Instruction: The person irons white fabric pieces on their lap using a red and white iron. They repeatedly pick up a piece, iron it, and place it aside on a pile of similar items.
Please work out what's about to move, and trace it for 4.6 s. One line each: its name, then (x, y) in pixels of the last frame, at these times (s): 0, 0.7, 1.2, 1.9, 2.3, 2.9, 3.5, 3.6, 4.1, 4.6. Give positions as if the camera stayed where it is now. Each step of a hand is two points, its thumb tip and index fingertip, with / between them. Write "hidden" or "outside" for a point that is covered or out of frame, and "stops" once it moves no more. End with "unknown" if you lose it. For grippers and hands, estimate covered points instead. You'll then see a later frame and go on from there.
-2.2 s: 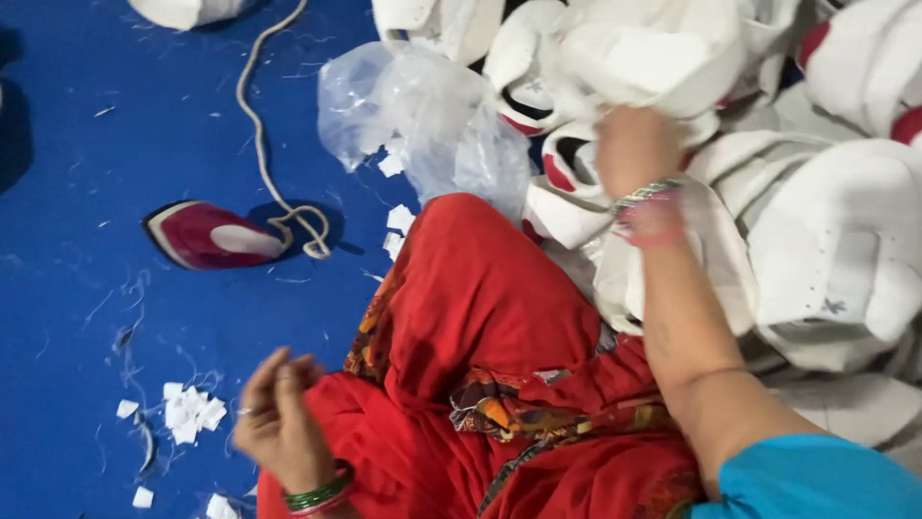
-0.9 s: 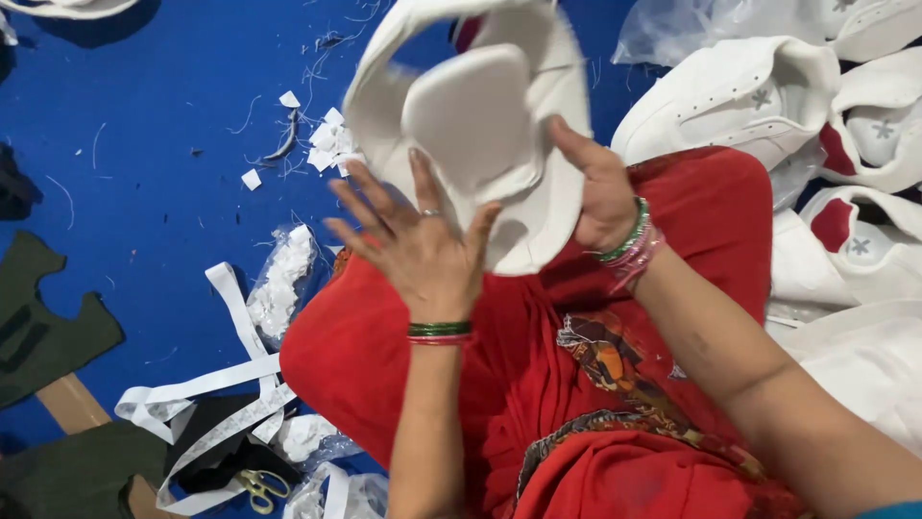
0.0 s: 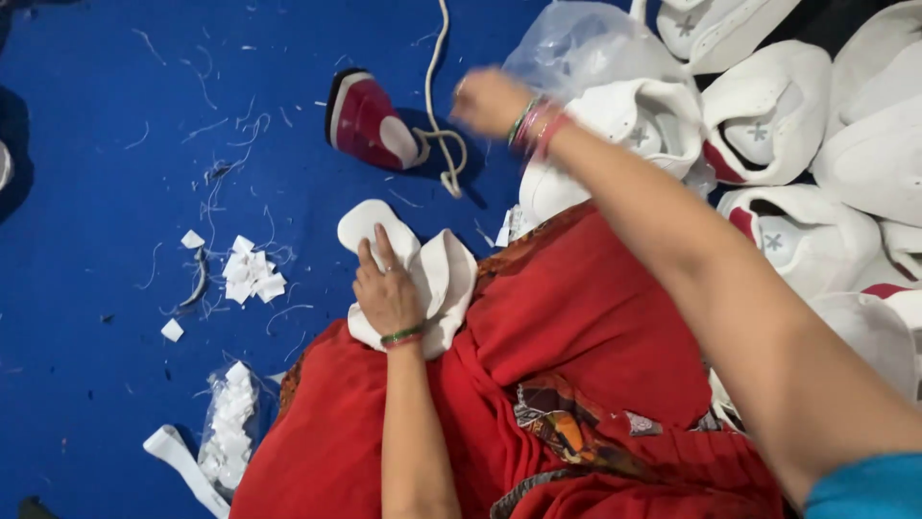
white fabric shoe upper: (411, 281) (392, 264) (398, 262) (400, 259) (400, 262) (394, 262) (397, 268) (396, 268) (408, 270) (410, 265)
clear plastic bag: (591, 55) (667, 50) (635, 53) stops
small white label: hidden hidden hidden hidden (549, 56) (418, 159) (369, 204) (370, 204) (369, 212) (374, 212)
left hand: (388, 264)/(371, 226) (414, 244)/(381, 239) (415, 249)/(386, 236) (416, 246)/(387, 234) (415, 248)/(386, 234) (410, 255)/(388, 238) (411, 258)/(401, 243) (411, 257)/(403, 244) (399, 230)/(367, 217) (404, 235)/(372, 216)
right hand: (454, 113)/(461, 111) (565, 65)/(557, 64) (553, 80)/(552, 71) (543, 91)/(553, 78) (556, 60)/(557, 56) (432, 149)/(427, 143) (372, 201)/(354, 192) (370, 203)/(351, 190) (371, 207)/(346, 194) (400, 155)/(414, 131)

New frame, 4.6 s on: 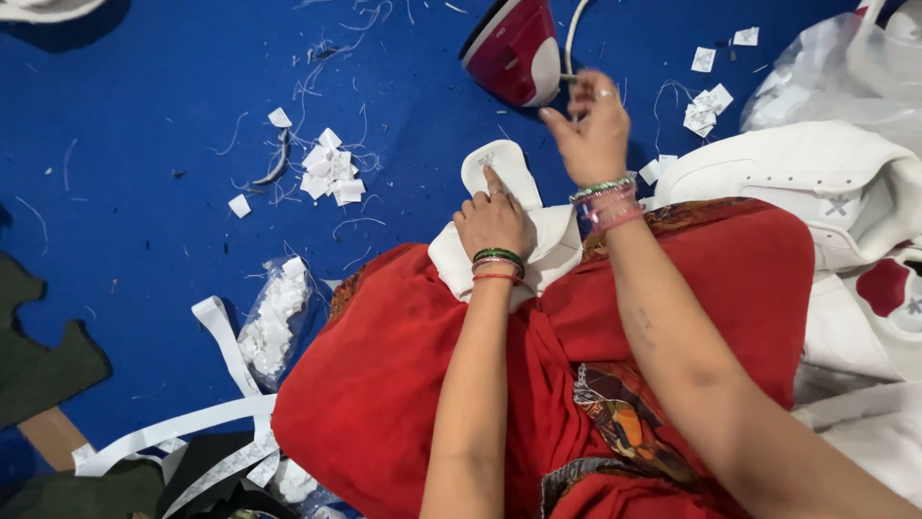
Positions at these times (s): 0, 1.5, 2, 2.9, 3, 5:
red and white iron: (514, 50) (531, 113) (537, 93) (529, 130) (521, 117) (584, 52)
left hand: (510, 198)/(484, 165) (581, 231)/(546, 197) (577, 242)/(546, 203) (583, 234)/(545, 202) (575, 222)/(534, 197) outside
right hand: (550, 112)/(575, 90) (491, 131)/(519, 100) (495, 122)/(522, 82) (492, 149)/(522, 111) (482, 132)/(512, 95) (835, 205)/(854, 191)

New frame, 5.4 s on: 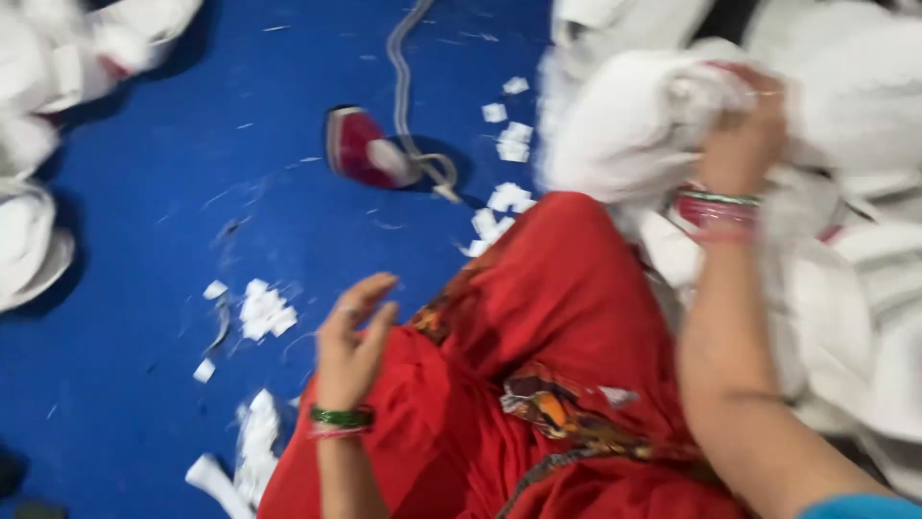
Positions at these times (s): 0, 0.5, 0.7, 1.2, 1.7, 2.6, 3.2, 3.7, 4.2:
white fabric shoe upper: (655, 123) (513, 337) (372, 298) (390, 299) (413, 317) (414, 319) (409, 319) (411, 327) (417, 324)
small white label: hidden hidden hidden hidden hidden (533, 148) (410, 231) (379, 273) (377, 272)
left hand: (390, 306)/(388, 282) (473, 357)/(473, 325) (360, 354)/(363, 342) (393, 339)/(358, 326) (393, 291)/(389, 293) (417, 301)/(404, 287) (415, 308)/(383, 295) (396, 300)/(371, 283) (401, 293)/(375, 277)
right hand: (723, 112)/(729, 76) (468, 237)/(405, 229) (435, 255)/(384, 265) (438, 267)/(415, 269) (446, 399)/(426, 347) (528, 153)/(539, 138) (417, 219)/(412, 214) (387, 262)/(389, 258) (399, 235)/(406, 220)

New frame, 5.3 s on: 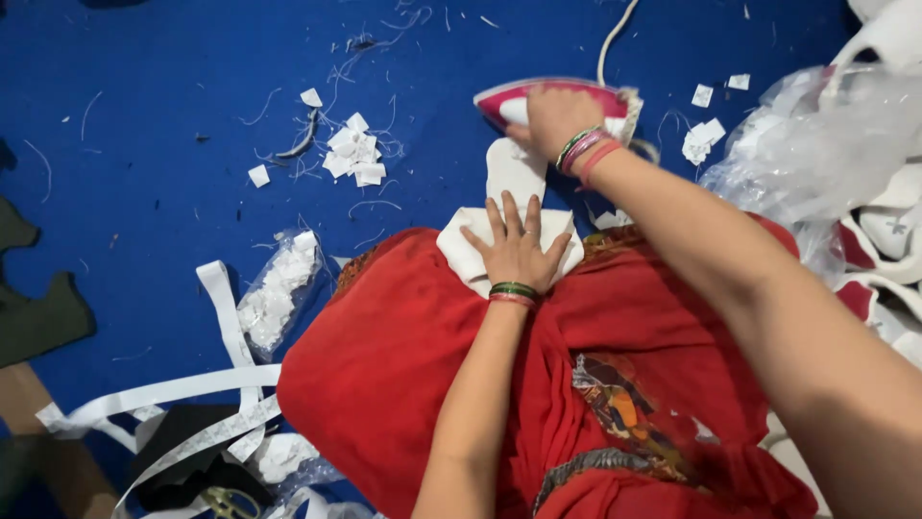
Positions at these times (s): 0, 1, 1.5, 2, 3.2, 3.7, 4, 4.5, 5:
red and white iron: (555, 108) (541, 96) (530, 104) (571, 58) (598, 94) stops
white fabric shoe upper: (885, 234) (885, 234) (885, 234) (885, 234) outside (821, 242) (742, 225) (594, 193) (563, 268)
left hand: (569, 230)/(532, 190) (568, 230)/(535, 190) (570, 228)/(535, 187) (573, 179)/(521, 149) (531, 184)/(532, 167) (552, 221)/(552, 203) (673, 252)/(678, 168) (557, 230)/(508, 181) (565, 283)/(537, 290)
right hand: (510, 127)/(543, 103) (499, 126)/(529, 92) (491, 132)/(520, 86) (581, 49)/(593, 40) (907, 281)/outside unknown

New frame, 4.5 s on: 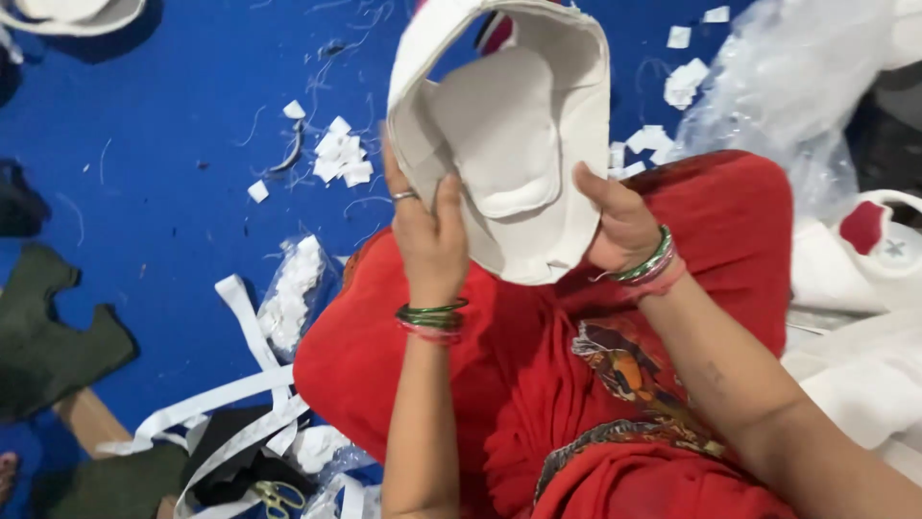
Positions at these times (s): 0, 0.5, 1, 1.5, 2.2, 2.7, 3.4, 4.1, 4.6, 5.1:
red and white iron: (494, 32) (494, 32) (494, 32) (494, 32) (494, 32) (494, 32) (532, 118) (536, 112) (535, 118) (518, 109)
white fabric shoe upper: (500, 141) (499, 208) (505, 167) (487, 197) (447, 210) (458, 210) (458, 223) (453, 221) (449, 215) (444, 209)
left hand: (450, 180)/(399, 141) (486, 235)/(467, 247) (487, 158)/(456, 131) (501, 207)/(497, 187) (489, 193)/(469, 161) (494, 184)/(467, 160) (492, 185)/(467, 159) (494, 185)/(468, 160) (495, 183)/(468, 158) (533, 214)/(495, 180)
right hand: (604, 143)/(550, 129) (527, 177)/(521, 131) (517, 285)/(514, 236) (588, 149)/(598, 132) (476, 149)/(471, 143) (488, 132)/(488, 124) (512, 143)/(531, 89) (496, 156)/(510, 103) (497, 164)/(517, 124) (479, 146)/(490, 103)

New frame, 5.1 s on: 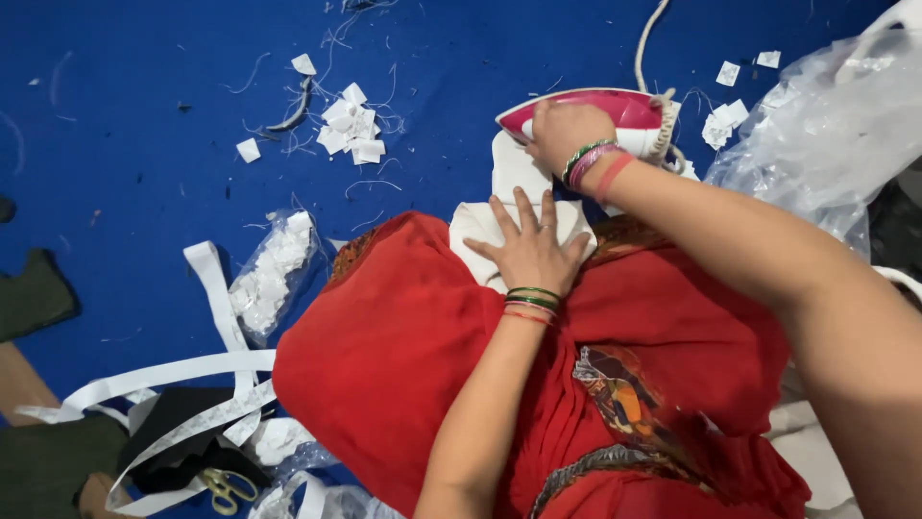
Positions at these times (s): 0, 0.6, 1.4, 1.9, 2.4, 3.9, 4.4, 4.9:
red and white iron: (588, 123) (575, 124) (546, 121) (541, 108) hidden (619, 83) stops
white fabric shoe upper: (903, 323) (903, 323) (903, 323) (903, 323) (903, 323) outside (674, 220) (610, 237)
left hand: (578, 235)/(543, 191) (571, 245)/(544, 193) (571, 245)/(544, 192) (571, 232)/(534, 185) (573, 213)/(524, 162) (638, 226)/(633, 193) (574, 240)/(565, 199) (601, 256)/(559, 248)
right hand: (530, 151)/(552, 107) (525, 172)/(541, 131) (494, 141)/(524, 106) (491, 127)/(521, 93) unknown

